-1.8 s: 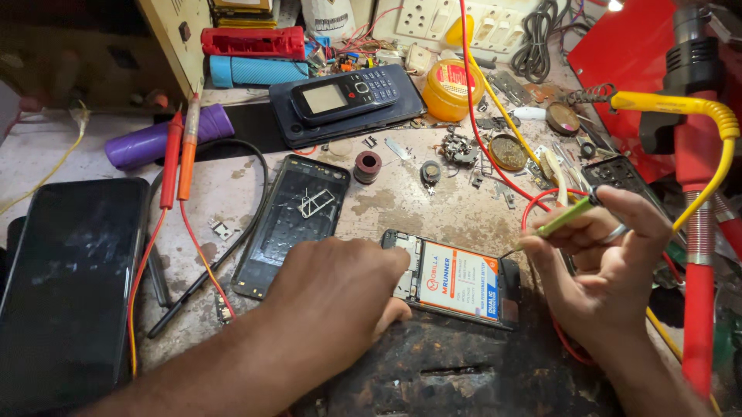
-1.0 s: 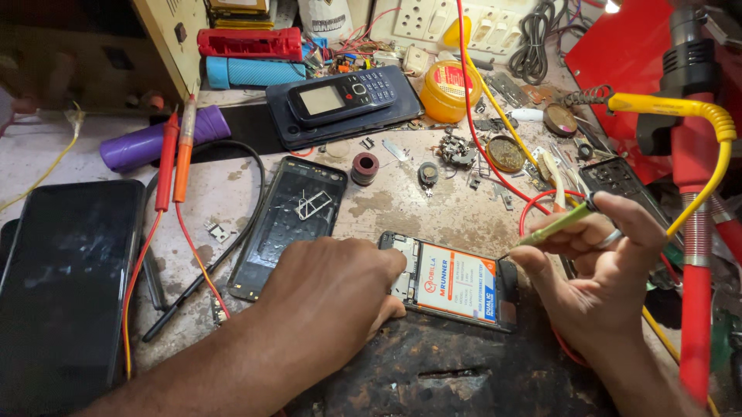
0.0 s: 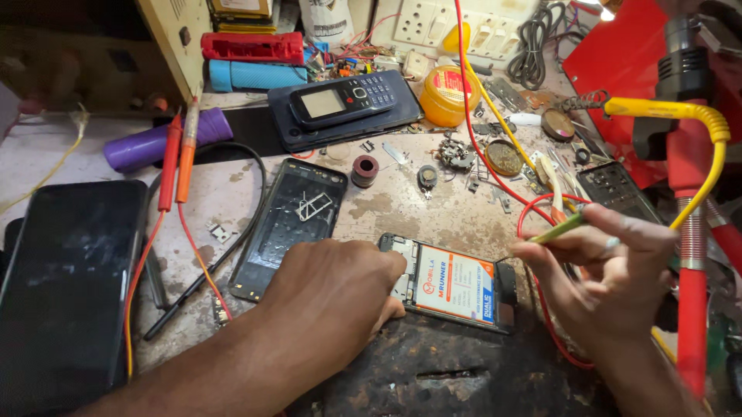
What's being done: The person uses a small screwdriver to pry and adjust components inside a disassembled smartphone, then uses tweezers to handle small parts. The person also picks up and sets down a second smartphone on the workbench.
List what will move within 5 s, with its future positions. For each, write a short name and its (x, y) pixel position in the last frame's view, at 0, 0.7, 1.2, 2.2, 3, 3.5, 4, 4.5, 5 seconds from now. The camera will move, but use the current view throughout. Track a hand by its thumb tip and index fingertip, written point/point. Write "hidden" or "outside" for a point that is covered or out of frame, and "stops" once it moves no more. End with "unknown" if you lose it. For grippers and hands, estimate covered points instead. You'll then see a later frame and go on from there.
green precision screwdriver: (550, 234) (543, 229) (583, 220) (553, 224) (550, 227) (577, 214) (593, 213) (600, 213) (606, 214)
opened smartphone with exposed battery: (445, 283) (447, 285) (447, 283) (445, 281) (445, 282) (462, 292) (445, 288) (449, 285) (453, 291)
left hand: (403, 314)/(382, 292) (399, 320)/(383, 293) (399, 315)/(381, 288) (400, 317)/(379, 290) (399, 316)/(379, 291) (461, 291)/(456, 268) (503, 273)/(493, 261) (484, 250)/(485, 247) (497, 258)/(487, 255)
right hand: (521, 250)/(598, 212) (515, 255)/(587, 201) (538, 240)/(637, 196) (516, 247)/(600, 197) (513, 249)/(597, 198) (539, 230)/(634, 188) (550, 227)/(649, 184) (558, 226)/(657, 181) (567, 223)/(663, 179)

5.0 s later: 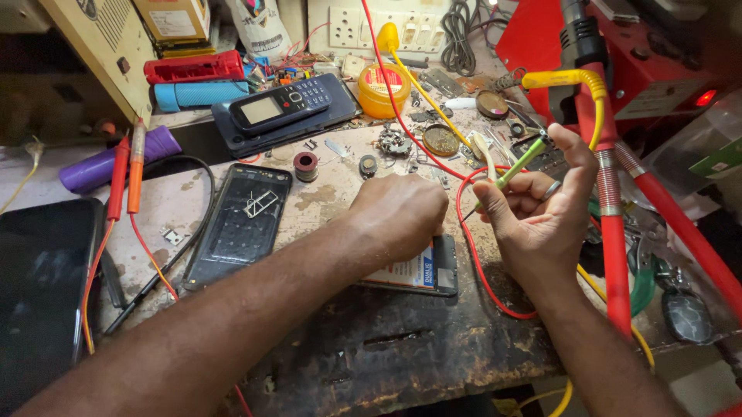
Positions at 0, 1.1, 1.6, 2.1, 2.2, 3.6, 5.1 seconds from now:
green precision screwdriver: (510, 174) (513, 172) (526, 166) (524, 168) (524, 168) (512, 173) (422, 230)
opened smartphone with exposed battery: (397, 266) (395, 255) (377, 207) (363, 206) (363, 205) (368, 272) (364, 269)
left hand: (431, 230)/(424, 229) (391, 298)/(391, 250) (376, 226)/(370, 183) (376, 213)/(357, 205) (377, 210)/(362, 206) (355, 280)/(382, 251) (380, 325)/(378, 230)
right hand: (479, 187)/(551, 134) (485, 185)/(557, 132) (501, 176)/(580, 134) (497, 178)/(578, 131) (496, 178)/(577, 131) (481, 188)/(554, 139) (518, 182)/(512, 174)

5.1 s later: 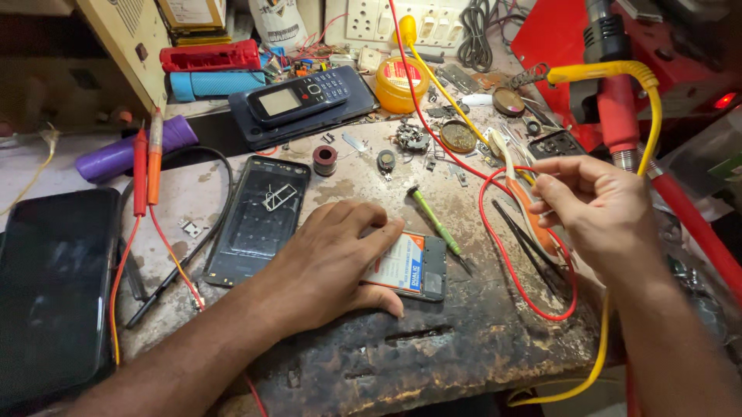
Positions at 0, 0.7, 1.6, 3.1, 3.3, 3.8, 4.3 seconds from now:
opened smartphone with exposed battery: (385, 261) (381, 263) (371, 252) (373, 246) stops
black metal tweezers: (527, 241) (503, 233) (492, 229) (534, 208) (526, 205) (524, 215) (506, 189)
left hand: (402, 317)/(399, 222) (402, 311)/(401, 231) (410, 306)/(413, 245) (400, 306)/(420, 234) stops
right hand: (541, 176)/(534, 168) (481, 242)/(505, 210) (467, 245)/(460, 233) (472, 218)/(493, 197) (464, 218)/(481, 206) (458, 220)/(473, 213) (460, 210)/(471, 199)

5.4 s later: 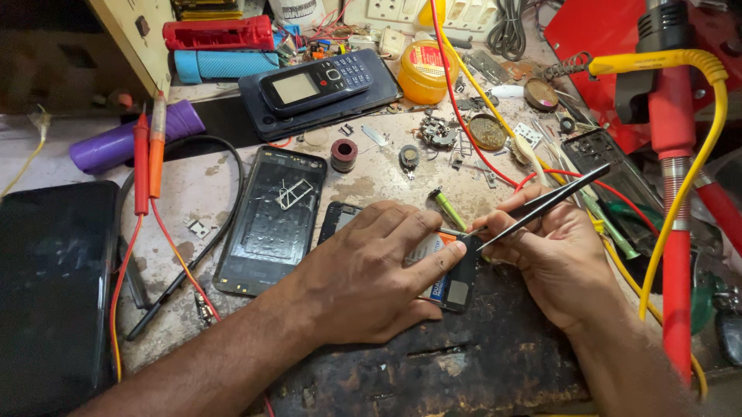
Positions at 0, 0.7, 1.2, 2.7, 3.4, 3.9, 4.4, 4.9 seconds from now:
green precision screwdriver: (457, 220) (457, 220) (457, 220) (457, 220) (457, 220) (457, 220) (477, 160) (468, 162)
opened smartphone with exposed battery: (402, 256) (404, 259) (407, 258) (408, 264) (405, 276) (430, 282) (436, 281) (438, 275)
black metal tweezers: (543, 206) (585, 196) (585, 224) (566, 210) (545, 167) (491, 189) hidden hidden
left hand: (434, 322)/(457, 247) (433, 323)/(457, 250) (437, 327)/(463, 252) (442, 331)/(457, 262) (371, 320)/(360, 233) (394, 322)/(391, 219) (383, 316)/(388, 201) (389, 303)/(390, 187)
right hand: (497, 218)/(507, 206) (531, 226)/(543, 196) (517, 237)/(535, 226) (514, 216)/(522, 208) (495, 200)/(526, 163) (495, 209)/(509, 175) (480, 176)/(519, 100) (462, 182)/(509, 113)

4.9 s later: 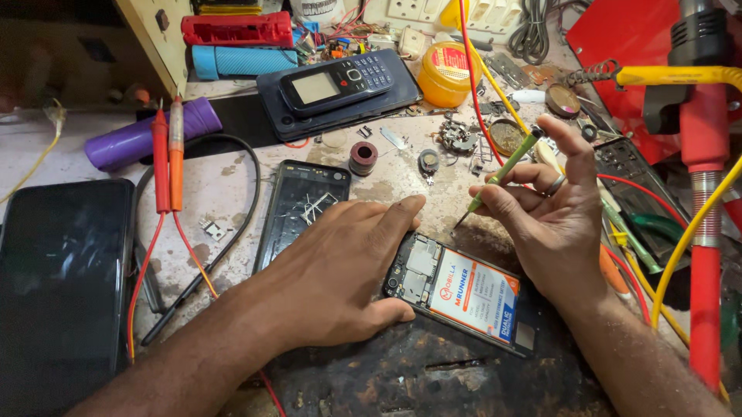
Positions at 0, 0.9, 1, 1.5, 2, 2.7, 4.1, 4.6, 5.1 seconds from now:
green precision screwdriver: (500, 175) (481, 211) (477, 213) (472, 217) (472, 232) (470, 248) (471, 245) (469, 245) (463, 251)
opened smartphone with exposed battery: (461, 291) (452, 283) (450, 283) (451, 284) (449, 284) (448, 285) stops
right hand: (486, 192)/(540, 123) (476, 231)/(529, 149) (470, 234)/(524, 152) (467, 237)/(518, 155) (461, 255)/(517, 182) (468, 269)/(516, 223) (450, 271)/(508, 213) (450, 273)/(504, 221) (453, 279)/(503, 235)

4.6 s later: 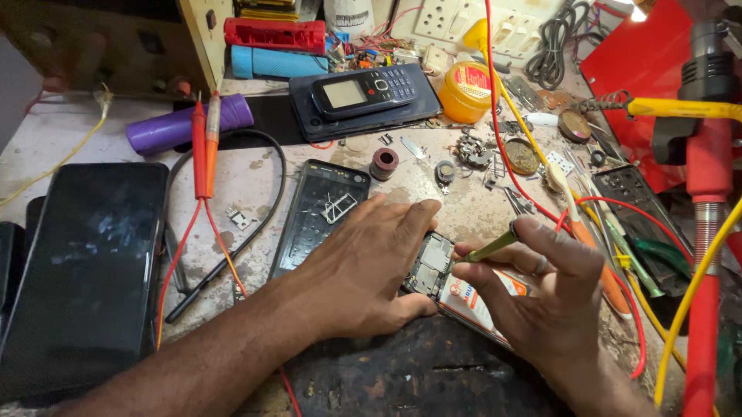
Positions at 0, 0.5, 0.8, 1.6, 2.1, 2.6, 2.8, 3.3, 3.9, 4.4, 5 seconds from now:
green precision screwdriver: (489, 248) (482, 254) (483, 251) (521, 234) (491, 241) (485, 247) (482, 250) (489, 251) (493, 249) (491, 261) (529, 219)
left hand: (431, 311)/(431, 205) (433, 314)/(432, 208) (432, 312)/(435, 208) (434, 315)/(433, 227) (432, 312)/(429, 237) (431, 314)/(425, 259) (433, 282)/(427, 264) (427, 285)/(426, 256) (422, 286)/(418, 260) (427, 289)/(423, 259) (435, 298)/(425, 261)
right hand: (466, 275)/(523, 227) (468, 281)/(521, 241) (467, 275)/(521, 235) (485, 254)/(562, 196) (467, 268)/(532, 210) (460, 277)/(520, 227) (457, 277)/(517, 225) (466, 277)/(529, 219) (469, 272)/(536, 214) (467, 287)/(533, 238) (495, 237)/(575, 193)

